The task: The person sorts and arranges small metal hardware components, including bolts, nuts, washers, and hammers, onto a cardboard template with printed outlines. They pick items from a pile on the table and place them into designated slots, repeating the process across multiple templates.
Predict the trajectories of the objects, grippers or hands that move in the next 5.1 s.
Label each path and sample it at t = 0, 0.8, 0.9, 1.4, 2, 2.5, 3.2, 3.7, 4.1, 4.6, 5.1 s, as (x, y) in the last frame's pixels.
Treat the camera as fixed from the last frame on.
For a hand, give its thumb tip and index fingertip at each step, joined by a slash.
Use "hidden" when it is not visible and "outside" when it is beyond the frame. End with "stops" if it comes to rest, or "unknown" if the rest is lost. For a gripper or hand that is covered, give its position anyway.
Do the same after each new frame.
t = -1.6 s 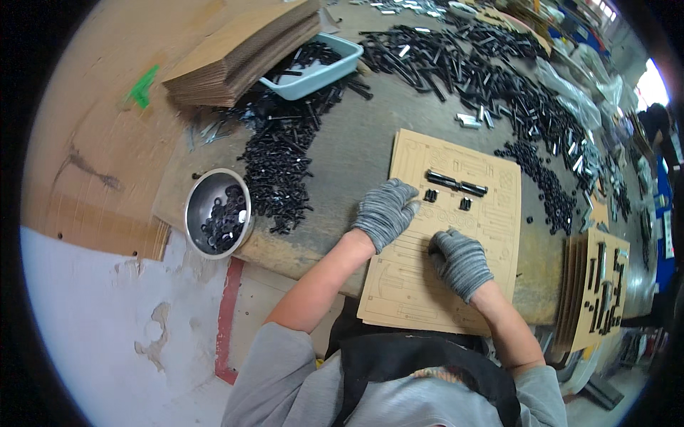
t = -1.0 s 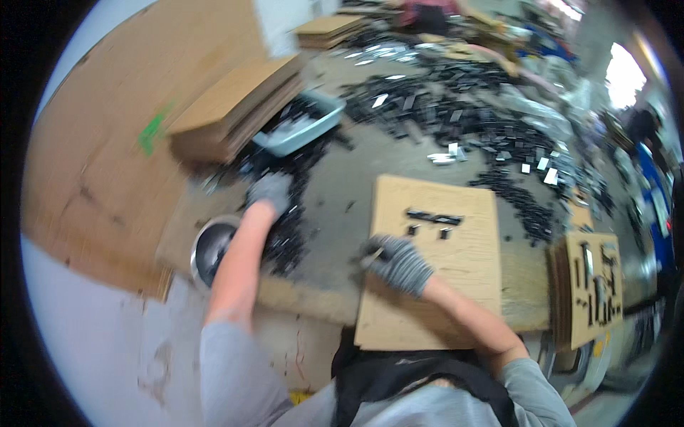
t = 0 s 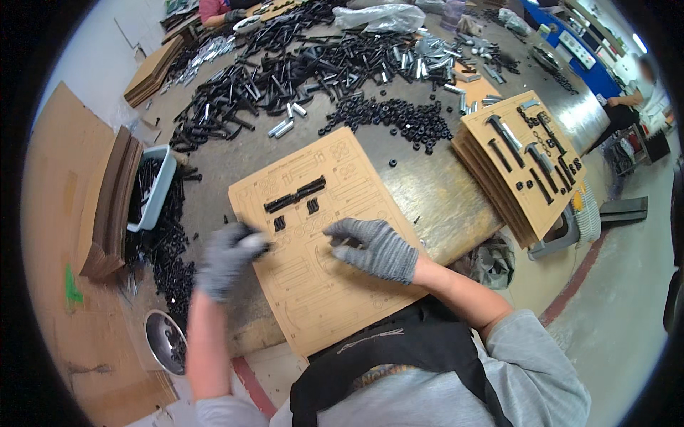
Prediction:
pair of black bolts: (256, 241) (355, 187) stops
black hex bolt: hidden hidden hidden hidden hidden hidden hidden (332, 248) (327, 256) (342, 317) (333, 323)
left hand: (263, 236)/(263, 238) (347, 197)/(342, 185) (348, 198)/(344, 183) (293, 190)/(286, 181) (163, 230)/(156, 226) (171, 224)/(162, 220) (174, 229)/(170, 226) (334, 256)/(330, 248) (327, 268)/(319, 260) (331, 338)/(316, 319) (328, 335)/(317, 318)
right hand: (343, 247)/(340, 230) (376, 190)/(377, 178) (375, 188)/(376, 177) (396, 174)/(395, 160) (401, 177)/(399, 170) (389, 176)/(390, 172) (395, 165)/(392, 166) (359, 224)/(350, 224) (380, 202)/(370, 193) (361, 314)/(353, 303) (354, 305)/(351, 292)

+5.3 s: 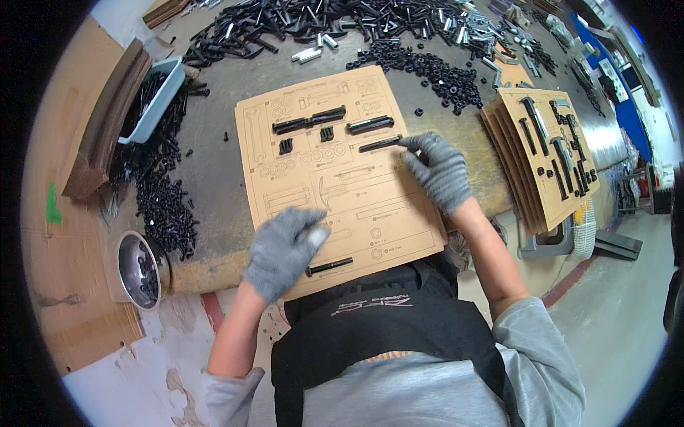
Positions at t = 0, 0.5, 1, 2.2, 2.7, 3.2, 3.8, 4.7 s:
silver metal sleeve: (310, 57) (310, 57) (308, 57) (354, 173) stops
black T-handle pin: hidden hidden hidden hidden hidden hidden (351, 42) (334, 195)
black T-handle pin: hidden hidden hidden hidden hidden hidden (360, 38) (322, 234)
left hand: (324, 233)/(318, 213) (362, 151)/(357, 138) (303, 62)/(301, 58) (333, 163)/(318, 174) (334, 166)/(320, 179) (332, 163)/(319, 176) (320, 139)/(302, 111) (272, 193)/(273, 183)
right hand: (400, 159)/(402, 146) (403, 140)/(406, 129) (424, 123)/(423, 121) (362, 27)/(359, 24) outside (354, 22)/(363, 18) (362, 7)/(362, 15) (330, 228)/(327, 221)

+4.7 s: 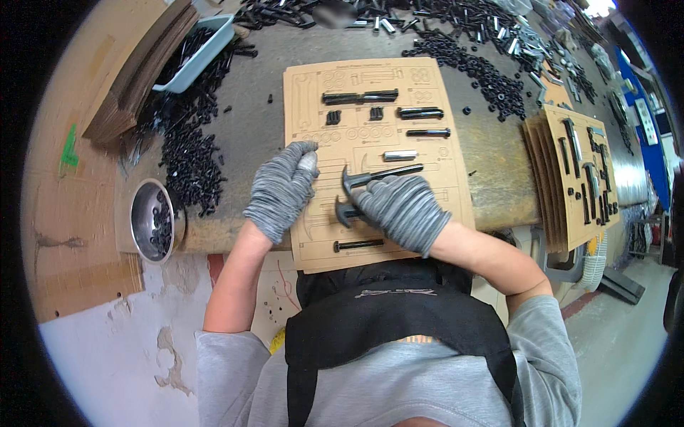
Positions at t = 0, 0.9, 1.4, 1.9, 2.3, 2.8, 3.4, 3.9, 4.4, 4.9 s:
black T-handle pin: (374, 175) (376, 177) (376, 177) (376, 177) (394, 171) stops
black T-handle pin: (357, 211) (344, 219) (341, 223) (350, 220) stops
flat silver wrench: hidden hidden hidden hidden hidden hidden hidden hidden (111, 173) (243, 163)
left hand: (314, 162)/(315, 152) (317, 239)/(314, 213) (315, 232)/(309, 212) (338, 202)/(330, 175) (372, 179)/(364, 162) (165, 167)/(165, 160) (128, 185)/(126, 188) (126, 169)/(124, 174) (111, 179)/(114, 178) (242, 163)/(248, 154)
right hand: (367, 206)/(364, 199) (386, 222)/(389, 209) (383, 220)/(381, 209) (420, 174)/(425, 161) (434, 171)/(440, 164) (487, 143)/(486, 139) (492, 137)/(491, 140) (494, 137)/(494, 141) (433, 81)/(432, 85) (245, 129)/(247, 130)

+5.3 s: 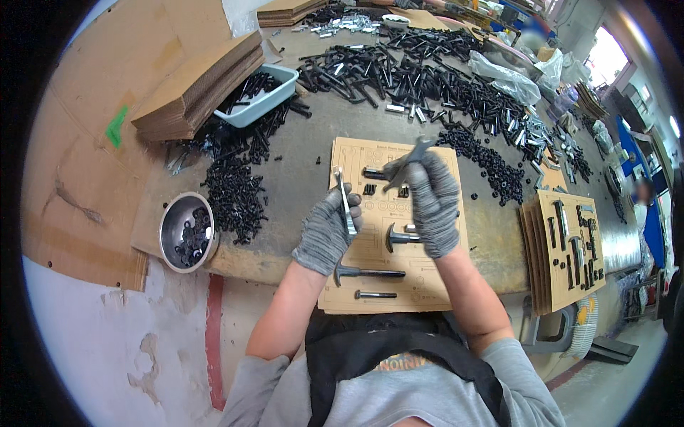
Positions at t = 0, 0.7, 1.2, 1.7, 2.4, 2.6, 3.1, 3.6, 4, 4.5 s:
flat silver wrench: (345, 203) (376, 242) (374, 238) (365, 179) (345, 172) (355, 173) (349, 170) stops
left hand: (337, 189)/(353, 188) (373, 218)/(403, 235) (373, 215)/(400, 230) (344, 192)/(354, 197) (349, 196)/(336, 195) (352, 195)/(340, 195) (314, 202)/(312, 193) (322, 203)/(332, 200) (192, 227)/(190, 217) (192, 227)/(192, 225)
right hand: (402, 168)/(394, 166) (410, 221)/(404, 192) (393, 212)/(387, 207) (372, 157)/(371, 154) (349, 153)/(347, 150) (354, 154)/(355, 150) (460, 168)/(459, 160) (457, 212)/(460, 196) (476, 213)/(474, 202) (478, 212)/(474, 204)

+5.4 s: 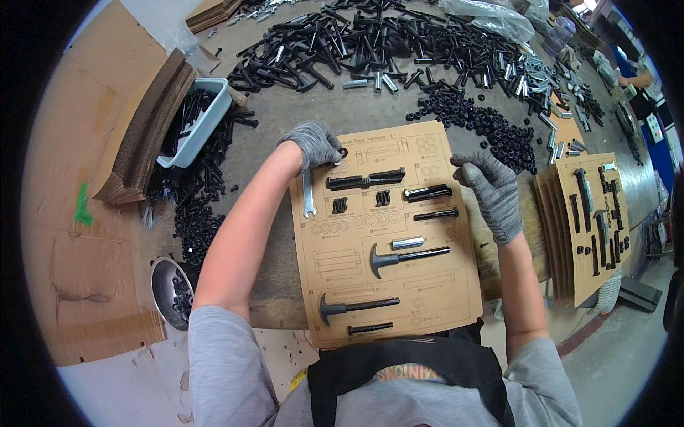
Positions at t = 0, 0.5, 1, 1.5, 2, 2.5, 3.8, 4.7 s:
left hand: (337, 159)/(335, 152) (338, 173)/(338, 162) (345, 192)/(341, 186) (323, 167)/(332, 157) (189, 241)/(186, 231) (187, 290)/(186, 288) (274, 183)/(274, 172) (329, 163)/(327, 152)
right hand: (463, 165)/(454, 158) (365, 157)/(359, 150) (366, 157)/(355, 149) (371, 159)/(347, 144) (421, 153)/(413, 143) (396, 177)/(386, 169) (377, 163)/(372, 157) (349, 160)/(349, 154)

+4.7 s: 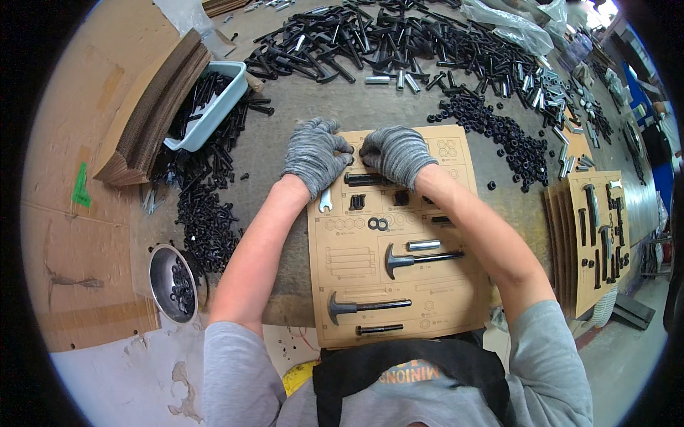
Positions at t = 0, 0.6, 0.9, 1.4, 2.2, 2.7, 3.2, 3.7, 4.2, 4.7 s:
black washer: (383, 224) (383, 224) (385, 223) (390, 221) (403, 223) (403, 223) (403, 223) (403, 223) hidden hidden
black washer: hidden hidden hidden hidden hidden (179, 265) (311, 236) (409, 218) stops
left hand: (347, 159)/(345, 148) (342, 154)/(340, 143) (370, 228)/(366, 214) (372, 221)/(366, 209) (191, 272)/(186, 266) (176, 265)/(174, 258) (300, 232)/(298, 215) (374, 213)/(377, 201) (367, 238)/(370, 220) (379, 239)/(383, 221)
right hand: (367, 158)/(366, 152) (369, 157)/(370, 151) (384, 226)/(390, 218) (391, 218)/(395, 213) (427, 217)/(427, 208) (440, 217)/(437, 209) (447, 208)/(446, 200) (430, 230)/(430, 219) (389, 244)/(388, 217) (418, 229)/(415, 210)

